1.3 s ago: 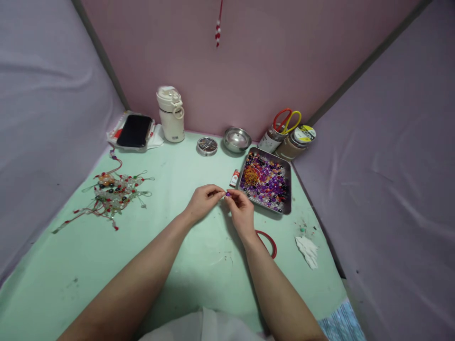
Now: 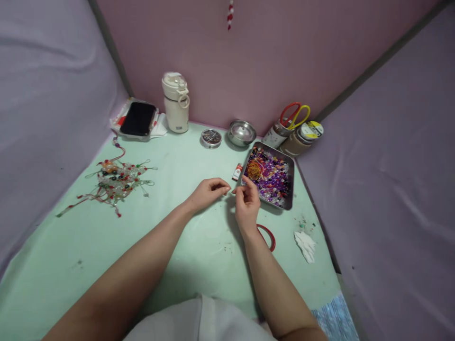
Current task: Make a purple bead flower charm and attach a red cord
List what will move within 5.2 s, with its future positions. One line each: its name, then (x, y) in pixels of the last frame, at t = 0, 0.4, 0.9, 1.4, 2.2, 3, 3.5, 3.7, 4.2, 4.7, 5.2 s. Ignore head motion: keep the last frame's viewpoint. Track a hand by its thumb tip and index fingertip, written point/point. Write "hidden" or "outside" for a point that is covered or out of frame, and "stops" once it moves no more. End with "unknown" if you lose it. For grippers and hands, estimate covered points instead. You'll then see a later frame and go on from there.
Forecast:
clear thread with purple beads: (229, 190) (218, 183) (217, 184) (215, 182) (214, 186) (213, 186) (216, 188) (217, 189) (222, 189) (227, 192) (218, 197)
purple bead: hidden hidden hidden (251, 183) (236, 187) (235, 187) (233, 188) (232, 189) (233, 191) hidden hidden
right hand: (239, 188)/(242, 176) (255, 188)/(251, 184) (264, 192)/(259, 191) (254, 187)/(251, 181) (237, 190)/(237, 185) (236, 189)/(239, 186) (234, 192)/(235, 187) (232, 191)/(233, 187) (238, 190)/(234, 190) (241, 190)/(236, 192) (243, 190)/(238, 191)

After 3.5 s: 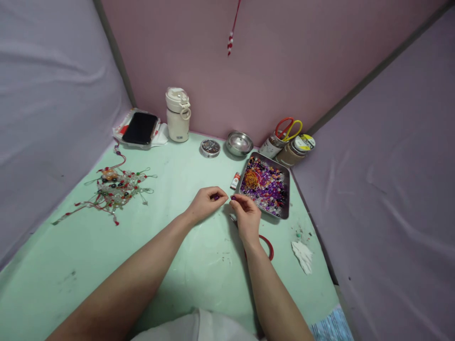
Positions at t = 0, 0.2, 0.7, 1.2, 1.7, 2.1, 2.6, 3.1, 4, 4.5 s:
clear thread with purple beads: (215, 197) (216, 198) (221, 198) (226, 201) (218, 206) (218, 203) (217, 197) (214, 195) (214, 194) (210, 188)
left hand: (226, 198)/(227, 200) (227, 198)/(228, 200) (229, 199)/(229, 201) (231, 198)/(232, 202) (228, 200)/(228, 206) (228, 199)/(231, 200) (229, 198)/(229, 199) (229, 196)/(227, 197) (229, 195)/(227, 196) (226, 186)/(223, 187)
right hand: (233, 201)/(234, 196) (232, 200)/(232, 195) (237, 199)/(233, 199) (240, 199)/(236, 201) (242, 199)/(237, 200) (242, 199)/(237, 201) (241, 201)/(236, 201) (278, 200)/(274, 200) (279, 201)/(277, 201) (235, 200)/(236, 194)

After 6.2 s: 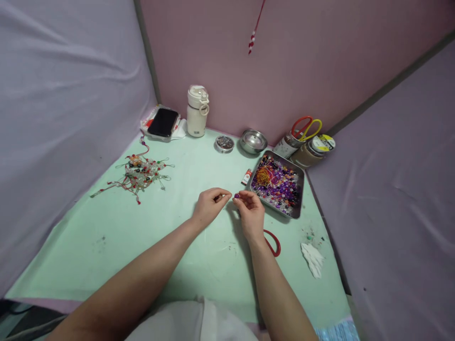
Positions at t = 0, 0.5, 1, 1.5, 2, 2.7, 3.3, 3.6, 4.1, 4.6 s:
clear thread with purple beads: (219, 198) (218, 198) (229, 201) (228, 205) (226, 197) (219, 195) (213, 196) (214, 197) (215, 199) (219, 201)
purple bead: hidden hidden hidden hidden hidden (287, 193) (244, 193) (242, 193) (242, 194) (237, 197)
left hand: (230, 196)/(231, 198) (232, 196)/(232, 198) (228, 188)/(237, 196) (239, 201)/(236, 206) (238, 197)/(235, 201) (233, 193)/(232, 196) (227, 192)/(227, 195) (226, 194)/(227, 196) (228, 195)/(229, 197) (229, 198)/(232, 201)
right hand: (235, 199)/(240, 194) (240, 198)/(236, 194) (247, 197)/(242, 199) (250, 197)/(244, 198) (287, 199)/(282, 199) (283, 196)/(281, 192) (245, 194)/(247, 191) (245, 194)/(247, 193) (244, 195)/(247, 193) (236, 198)/(238, 196)

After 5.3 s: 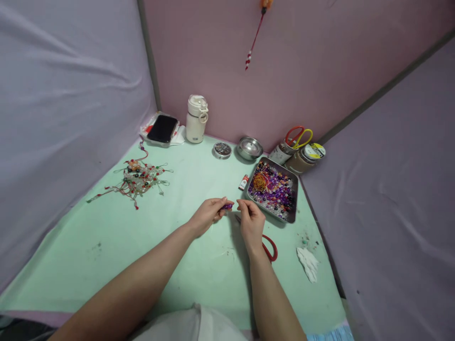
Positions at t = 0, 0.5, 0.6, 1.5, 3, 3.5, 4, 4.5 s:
clear thread with purple beads: (227, 207) (227, 214) (227, 214) (225, 213) (210, 207) (223, 209) (227, 214) (231, 213)
left hand: (229, 199)/(234, 206) (227, 198)/(235, 209) (228, 199)/(234, 209) (231, 202)/(237, 210) (215, 188)/(216, 190) (229, 199)/(234, 194) (235, 206)/(237, 200) (237, 208)/(233, 213)
right hand: (241, 202)/(237, 205) (245, 201)/(240, 203) (245, 201)/(240, 203) (245, 202)/(240, 204) (248, 211)/(241, 206) (242, 205)/(234, 204) (232, 210)/(228, 206) (237, 207)/(233, 204)

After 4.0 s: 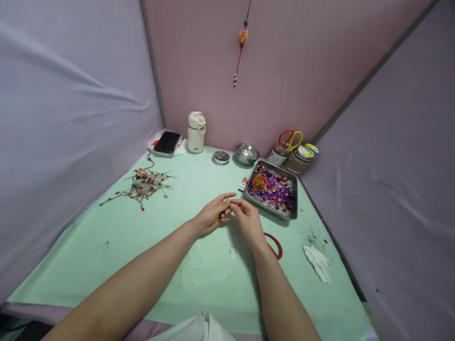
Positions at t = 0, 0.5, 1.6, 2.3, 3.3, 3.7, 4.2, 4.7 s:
clear thread with purple beads: (227, 209) (230, 208) (227, 219) (218, 216) (218, 209) stops
left hand: (232, 199)/(236, 196) (235, 202)/(232, 208) (236, 205)/(236, 208) (220, 189)/(220, 194) (209, 183)/(209, 186) stops
right hand: (230, 204)/(227, 202) (236, 201)/(232, 201) (237, 200)/(232, 201) (257, 194)/(248, 199) (275, 192)/(273, 193) (303, 195)/(302, 196) (316, 198)/(317, 203) (311, 195)/(311, 197)

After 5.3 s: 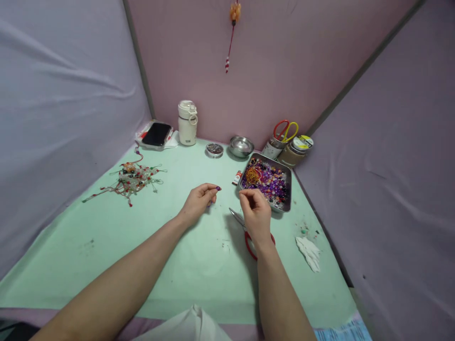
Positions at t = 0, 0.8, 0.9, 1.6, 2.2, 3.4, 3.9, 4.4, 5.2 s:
clear thread with purple beads: (216, 190) (219, 192) (219, 192) (222, 196) (225, 199) (225, 196) (221, 200) (215, 201) (212, 194)
left hand: (219, 190)/(220, 191) (221, 191)/(223, 193) (221, 191)/(223, 193) (222, 195)/(225, 196) (225, 199)/(228, 200) (224, 193)/(225, 195) (221, 195)/(220, 198) (219, 193)/(217, 197) (211, 187)/(212, 191)
right hand: (244, 195)/(241, 195) (239, 198)/(235, 200) (239, 198)/(235, 200) (236, 199)/(232, 201) (233, 200)/(233, 194) (226, 198)/(224, 195) (223, 202)/(218, 197) (219, 205)/(220, 196) (225, 201)/(225, 196)

